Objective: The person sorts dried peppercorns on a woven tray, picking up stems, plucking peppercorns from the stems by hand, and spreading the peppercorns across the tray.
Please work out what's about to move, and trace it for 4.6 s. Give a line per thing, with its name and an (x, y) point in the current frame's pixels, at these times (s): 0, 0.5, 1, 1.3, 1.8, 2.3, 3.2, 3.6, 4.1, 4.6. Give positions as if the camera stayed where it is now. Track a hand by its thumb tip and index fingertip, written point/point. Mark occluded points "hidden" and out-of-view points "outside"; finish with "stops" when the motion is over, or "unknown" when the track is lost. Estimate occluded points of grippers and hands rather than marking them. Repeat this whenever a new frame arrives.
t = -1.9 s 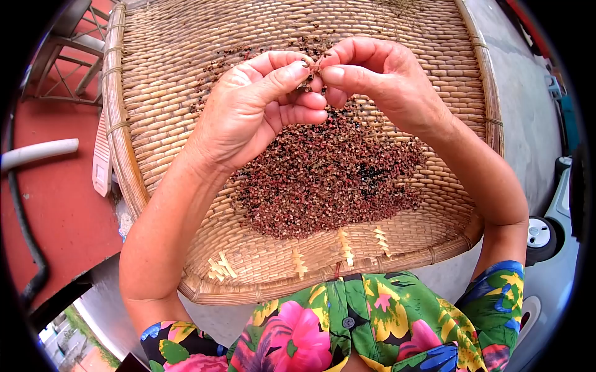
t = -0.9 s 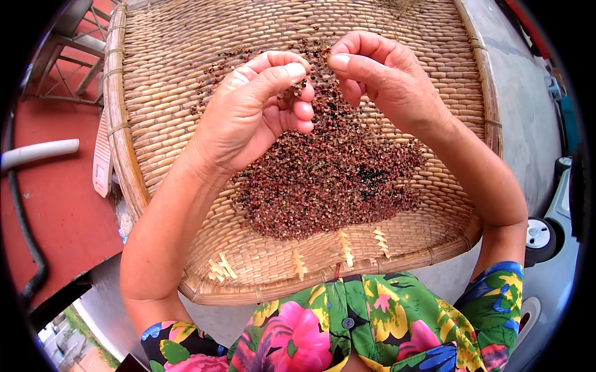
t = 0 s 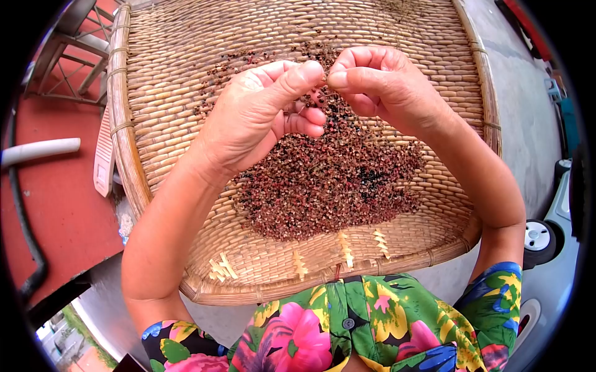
dried peppercorn sprig: (315, 93) (314, 114) (306, 108) (297, 111) (301, 90) (329, 86) (336, 95) (340, 97) (337, 95) (343, 95)
left hand: (313, 71)/(323, 80) (322, 84)/(331, 100) (312, 75)/(331, 90) (300, 71)/(325, 90) (266, 44)/(321, 71) (313, 80)/(334, 79) (320, 84)/(332, 87) (324, 86)/(336, 90) (330, 98)/(338, 97) (332, 99)/(337, 103)
right hand: (335, 78)/(337, 88) (332, 80)/(333, 91) (338, 67)/(332, 74) (351, 40)/(344, 41) (355, 74)/(359, 70) (343, 85)/(340, 87) (347, 95)/(342, 96) (348, 93)/(346, 98) (351, 84)/(345, 89) (356, 80)/(343, 96)

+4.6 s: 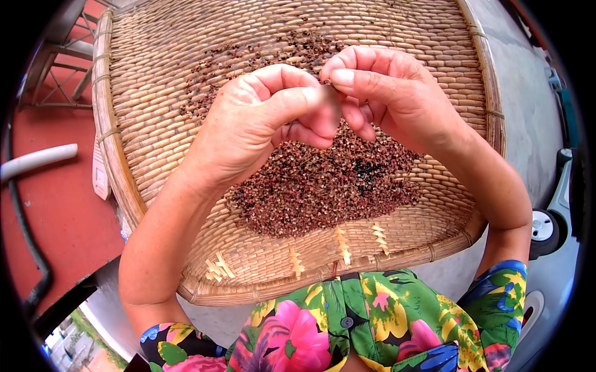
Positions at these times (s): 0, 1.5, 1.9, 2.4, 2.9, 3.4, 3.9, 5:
dried peppercorn sprig: hidden hidden hidden hidden hidden (291, 73) (305, 95) (318, 96)
left hand: (314, 90)/(321, 94) (315, 89)/(324, 92) (314, 90)/(323, 93) (263, 49)/(326, 81) (243, 51)/(257, 39) (227, 39)/(239, 35) (300, 82)/(303, 84) (309, 89)/(312, 102)
right hand: (340, 68)/(327, 86) (346, 61)/(325, 78) (356, 59)/(335, 90) (342, 75)/(337, 80) (348, 53)/(349, 47) (299, 66)/(308, 65) (311, 86)/(309, 97) (321, 78)/(317, 100)

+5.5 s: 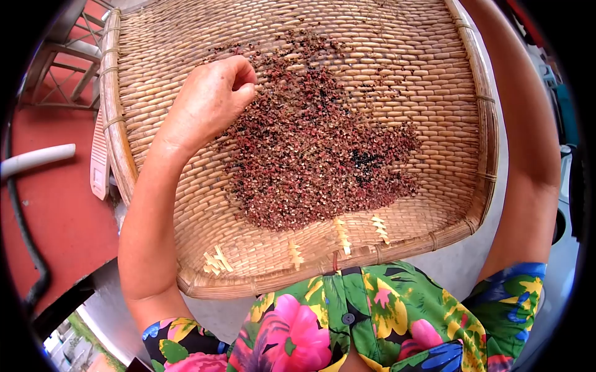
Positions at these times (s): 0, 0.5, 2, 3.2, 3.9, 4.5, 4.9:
left hand: (248, 83)/(245, 83) (251, 89)/(249, 80) (225, 69)/(221, 69) (237, 73)/(240, 62) (243, 85)/(245, 72) (236, 74)/(233, 69) (250, 67)/(233, 88)

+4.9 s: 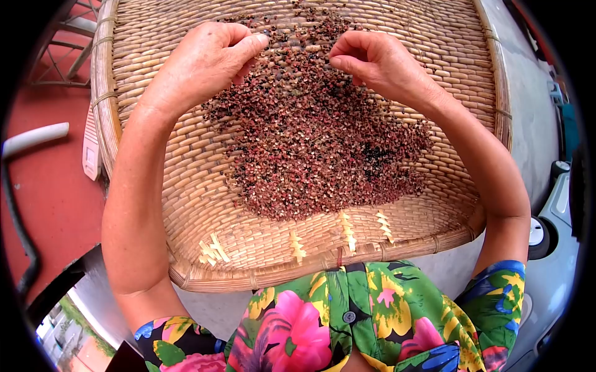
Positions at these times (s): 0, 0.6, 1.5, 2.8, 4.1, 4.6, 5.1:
left hand: (269, 42)/(245, 64) (256, 34)/(246, 46) (246, 21)/(252, 20) (262, 7)/(276, 8) (199, 33)/(200, 33) (248, 33)/(253, 47) (237, 40)/(234, 63)
right hand: (332, 57)/(340, 60) (243, 116)/(256, 104) (233, 76)/(236, 68) (292, 12)/(291, 15) (239, 72)/(242, 65) (265, 32)/(267, 40) outside

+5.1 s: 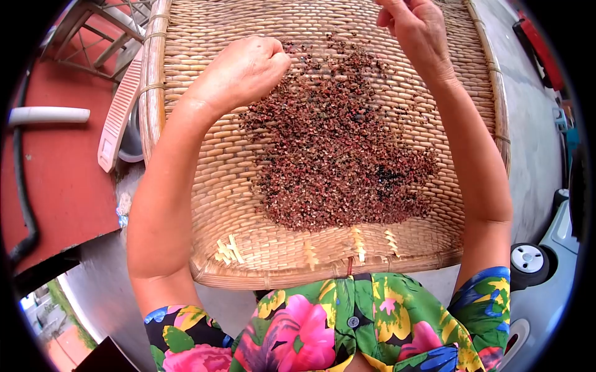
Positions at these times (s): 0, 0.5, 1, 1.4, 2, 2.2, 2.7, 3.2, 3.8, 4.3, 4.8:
left hand: (286, 62)/(280, 80) (261, 46)/(254, 39) (276, 54)/(267, 49) (323, 63)/(320, 62) (318, 56)/(318, 61) (319, 55)/(319, 60) (316, 50)/(317, 59) (315, 52)/(318, 62) (318, 53)/(317, 62) (319, 56)/(318, 65) (318, 41)/(325, 38)
right hand: outside/(378, 0) (305, 65)/(310, 55) (320, 86)/(325, 80) (336, 55)/(335, 63) (330, 65)/(330, 71) (333, 56)/(333, 76) (338, 48)/(334, 69) (334, 54)/(329, 63) (342, 41)/(340, 55) (352, 28)/(334, 53) (334, 57)/(337, 65)

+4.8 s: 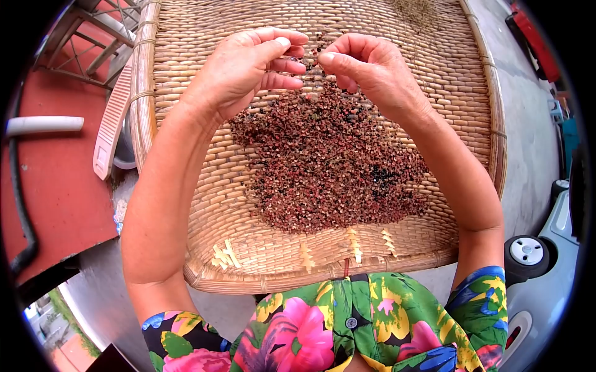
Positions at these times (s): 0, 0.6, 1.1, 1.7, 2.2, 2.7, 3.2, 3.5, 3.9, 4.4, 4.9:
dried peppercorn sprig: hidden hidden hidden hidden hidden hidden (262, 77) (291, 60) (295, 59) (298, 52) hidden
left hand: (306, 42)/(313, 38) (305, 49)/(294, 76) (262, 59)/(264, 55) (269, 52)/(267, 48) (267, 49)/(268, 45) (262, 39)/(266, 36) (258, 33)/(260, 26) (289, 53)/(290, 59) (283, 46)/(285, 48) (290, 36)/(296, 41) (286, 30)/(299, 45)
right hand: (323, 57)/(327, 65) (325, 52)/(331, 64) outside (294, 76)/(303, 73) (305, 60)/(313, 61) (240, 100)/(252, 95) (268, 75)/(274, 90) (299, 58)/(299, 73) (303, 53)/(308, 70) (306, 48)/(311, 66) (301, 31)/(300, 34)

